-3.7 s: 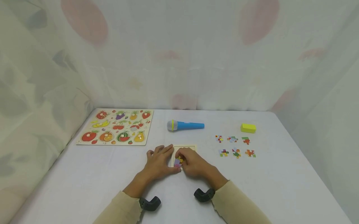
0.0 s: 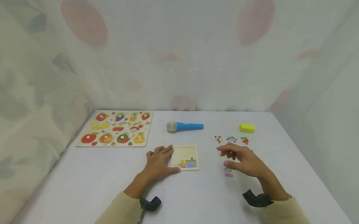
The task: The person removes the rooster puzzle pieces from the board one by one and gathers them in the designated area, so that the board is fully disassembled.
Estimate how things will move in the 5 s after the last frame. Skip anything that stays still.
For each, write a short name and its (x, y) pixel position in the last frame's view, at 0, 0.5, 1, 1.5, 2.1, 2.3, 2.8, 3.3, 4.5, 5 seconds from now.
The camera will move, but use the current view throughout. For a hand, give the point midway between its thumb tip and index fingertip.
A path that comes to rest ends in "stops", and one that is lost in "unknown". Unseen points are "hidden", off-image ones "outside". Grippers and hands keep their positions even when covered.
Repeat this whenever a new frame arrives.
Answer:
right hand: (218, 158) (200, 153) (185, 153) (182, 158) (181, 163) (180, 163) (177, 168) (177, 166) (175, 166) (174, 162)

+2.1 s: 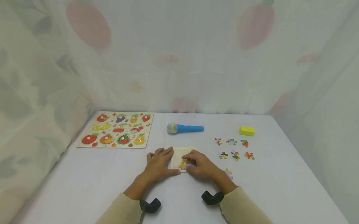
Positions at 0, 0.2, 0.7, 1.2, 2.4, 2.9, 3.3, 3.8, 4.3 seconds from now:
right hand: (181, 164) (180, 165) (177, 169) (177, 167) (175, 168) (174, 164) (173, 166) (174, 167) (176, 165)

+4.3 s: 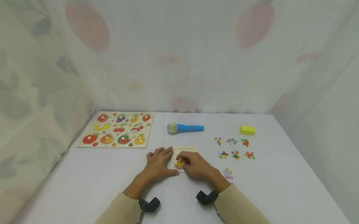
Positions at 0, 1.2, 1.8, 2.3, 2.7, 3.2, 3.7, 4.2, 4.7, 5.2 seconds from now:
yellow and purple puzzle piece: (179, 165) (208, 152) (238, 155) (245, 170) (243, 172) stops
right hand: (176, 164) (206, 150) (239, 155) (243, 169) (241, 171) (241, 158) (232, 147) (211, 146) (188, 150) (183, 161)

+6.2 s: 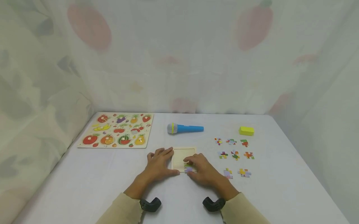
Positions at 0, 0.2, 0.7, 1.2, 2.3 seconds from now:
green and purple corner puzzle piece: (188, 167) (188, 167) (188, 166) (194, 159) (244, 156)
right hand: (181, 168) (181, 169) (183, 166) (188, 159) (238, 158)

